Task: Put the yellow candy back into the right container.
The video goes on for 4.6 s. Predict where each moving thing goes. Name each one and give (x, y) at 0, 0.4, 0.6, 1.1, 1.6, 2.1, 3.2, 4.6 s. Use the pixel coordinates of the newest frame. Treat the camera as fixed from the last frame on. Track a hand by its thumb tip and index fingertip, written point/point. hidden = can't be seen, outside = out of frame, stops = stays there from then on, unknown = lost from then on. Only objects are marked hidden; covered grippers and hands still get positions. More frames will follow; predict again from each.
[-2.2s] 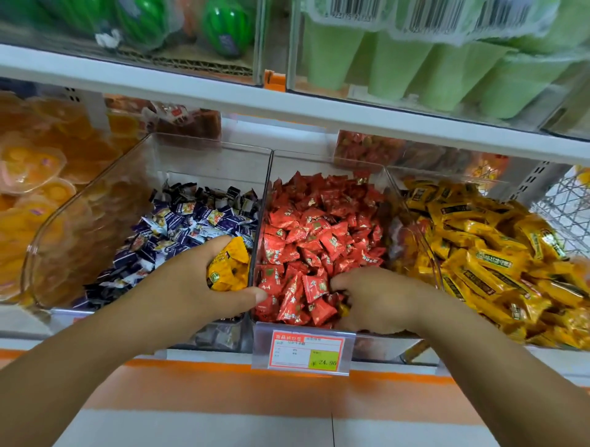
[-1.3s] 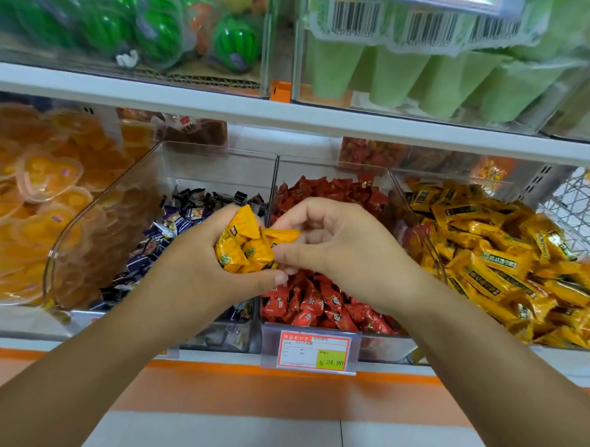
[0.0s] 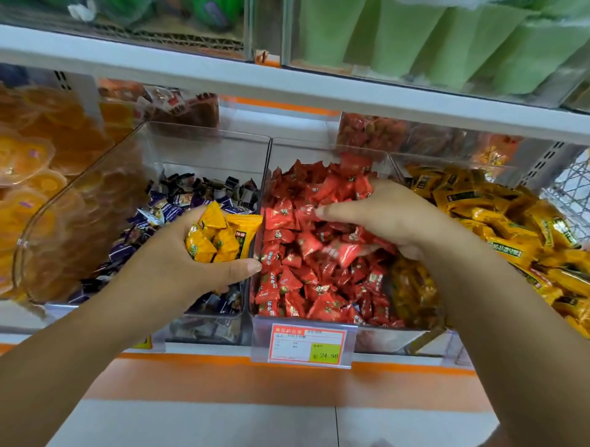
bunch of yellow wrapped candies: (212, 236) (214, 237) (214, 238) (209, 241) (213, 242) (214, 242) (219, 246) (215, 247)
red wrapped candies: (332, 235) (315, 246) (315, 246) (315, 246) (315, 246) (315, 246) (315, 246) (325, 244)
left hand: (255, 263)/(239, 205) (255, 263)/(239, 210) (260, 262)/(244, 227) (265, 263)/(229, 214) (261, 264)/(222, 192) (251, 271)/(235, 217) (259, 271)/(227, 203) (260, 273)/(237, 218)
right hand: (312, 213)/(321, 199) (346, 256)/(335, 250) (357, 307)/(348, 307) (349, 313)/(337, 312) (342, 236)/(335, 225) (345, 317)/(333, 306) (278, 241)/(265, 228) (318, 281)/(306, 250)

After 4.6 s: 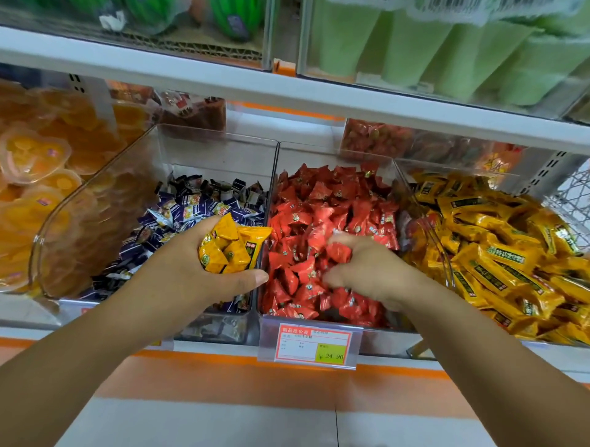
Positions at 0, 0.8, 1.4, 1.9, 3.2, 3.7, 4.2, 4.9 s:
red wrapped candies: (332, 247) (331, 249) (331, 240) (307, 238) stops
left hand: (270, 273)/(245, 220) (265, 275)/(246, 232) (270, 270)/(247, 219) (270, 254)/(226, 188) (271, 259)/(240, 194) unknown
right hand: (323, 283)/(312, 252) (360, 185)/(350, 172) (339, 272)/(326, 251) (314, 258)/(302, 241) (290, 221)/(296, 213) (289, 206)/(286, 210) (287, 215)/(286, 209) (275, 213)/(279, 184)

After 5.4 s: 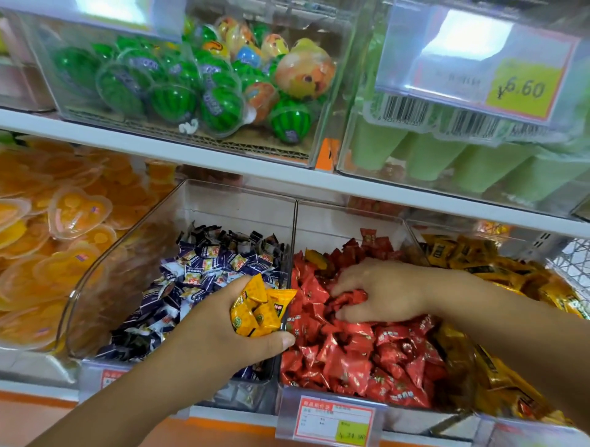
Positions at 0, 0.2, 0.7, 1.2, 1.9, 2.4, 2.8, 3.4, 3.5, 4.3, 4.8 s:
bunch of yellow wrapped candies: (256, 309) (256, 309) (257, 308) (255, 280) (219, 262) (250, 280) (251, 282) (253, 282) (255, 282) (257, 286) (258, 288)
yellow wrapped candy: (281, 302) (281, 301) (282, 303) (281, 273) hidden hidden hidden hidden hidden hidden hidden
yellow wrapped candy: (315, 259) (315, 259) (322, 246) (339, 279) (226, 244) (261, 259) (264, 261) (268, 260) (270, 261) (270, 265) (271, 268)
red wrapped candies: (355, 313) (353, 330) (353, 330) (353, 330) (353, 330) (353, 330) (353, 330) (367, 248) (356, 243) (354, 319) (357, 284)
left hand: (299, 328)/(268, 264) (298, 326)/(264, 255) (296, 334)/(267, 287) (304, 298)/(274, 249) (262, 279)/(244, 250) (284, 299)/(263, 263) (288, 293)/(238, 229) (292, 299)/(266, 253) (292, 299)/(278, 264) (293, 299)/(263, 277) (293, 298)/(261, 280)
right hand: (333, 315)/(323, 291) (325, 286)/(329, 280) (326, 254)/(320, 235) (338, 303)/(338, 272) (346, 254)/(337, 243) (321, 267)/(312, 252) (335, 297)/(333, 249) (347, 253)/(340, 227) (334, 253)/(325, 225) (333, 280)/(331, 267) (353, 263)/(333, 238)

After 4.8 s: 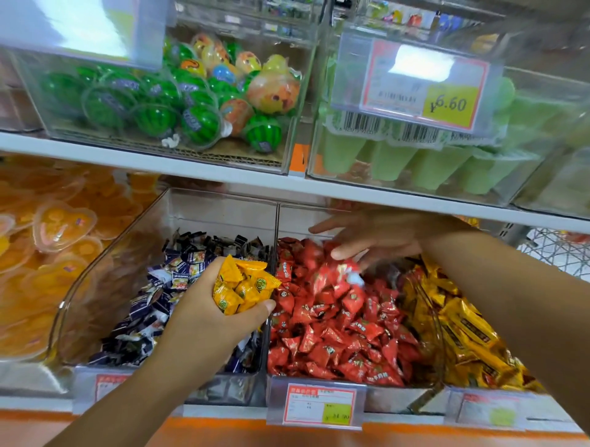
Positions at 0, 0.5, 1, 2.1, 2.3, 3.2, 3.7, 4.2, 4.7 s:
red wrapped candies: (334, 277) (335, 314) (335, 314) (335, 314) (335, 314) (333, 318) (333, 320) (339, 248) (339, 316)
left hand: (276, 294)/(245, 277) (279, 297)/(247, 278) (276, 301)/(251, 268) (279, 308)/(250, 258) (277, 307)/(258, 272) (280, 306)/(270, 275) (281, 307)/(258, 282) unknown
right hand: (333, 259)/(314, 237) (347, 288)/(327, 260) (316, 238)/(315, 229) (301, 318)/(283, 288) (299, 235)/(294, 240) (294, 318)/(277, 285) (291, 303)/(276, 281) (324, 260)/(316, 242) (330, 264)/(322, 262)

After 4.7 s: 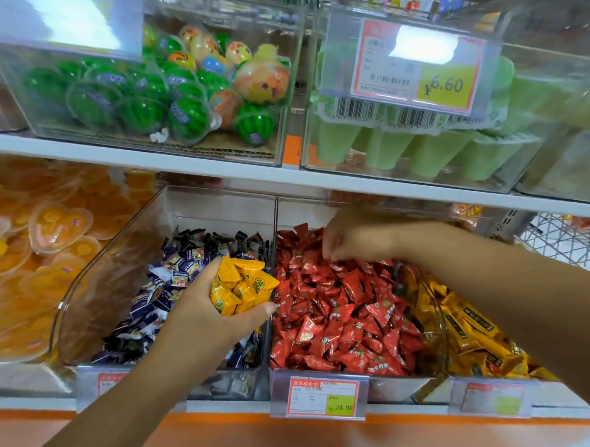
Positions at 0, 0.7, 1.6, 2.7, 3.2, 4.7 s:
blue and white wrapped candy: hidden (289, 286) (311, 232) hidden hidden hidden
red wrapped candies: (339, 309) (328, 251) (324, 306) (324, 306) (333, 236) (321, 256)
left hand: (282, 301)/(249, 269) (273, 305)/(253, 268) (274, 303)/(247, 258) (276, 308)/(242, 260) stops
right hand: (331, 257)/(323, 255) (305, 264)/(321, 240) (293, 234)/(299, 240) (333, 308)/(323, 267) (310, 242)/(327, 211) (311, 274)/(301, 229)

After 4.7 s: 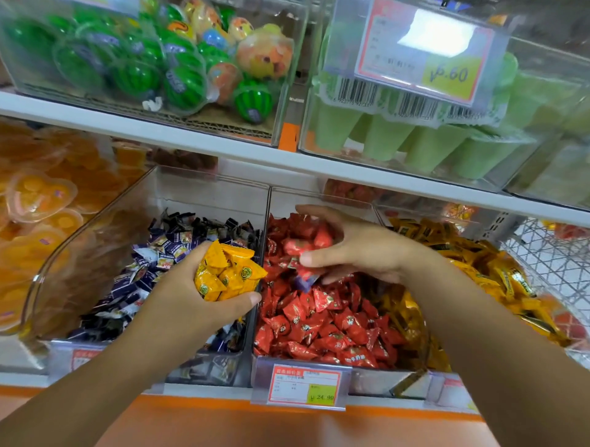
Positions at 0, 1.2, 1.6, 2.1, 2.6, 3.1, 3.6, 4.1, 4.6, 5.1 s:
blue and white wrapped candy: (307, 280) (297, 280) (297, 280) (301, 285) (342, 257) (288, 216) hidden hidden hidden hidden
red wrapped candies: (312, 244) hidden (314, 296) (314, 296) (314, 296) (314, 296) (314, 296) (314, 296) (314, 296) (323, 284)
left hand: (258, 295)/(246, 260) (260, 294)/(244, 260) (260, 293)/(245, 260) (259, 294)/(244, 257) (259, 292)/(245, 262) (260, 291)/(243, 264) (263, 288)/(235, 255) (261, 295)/(232, 266) (258, 294)/(233, 255) (258, 297)/(238, 249)

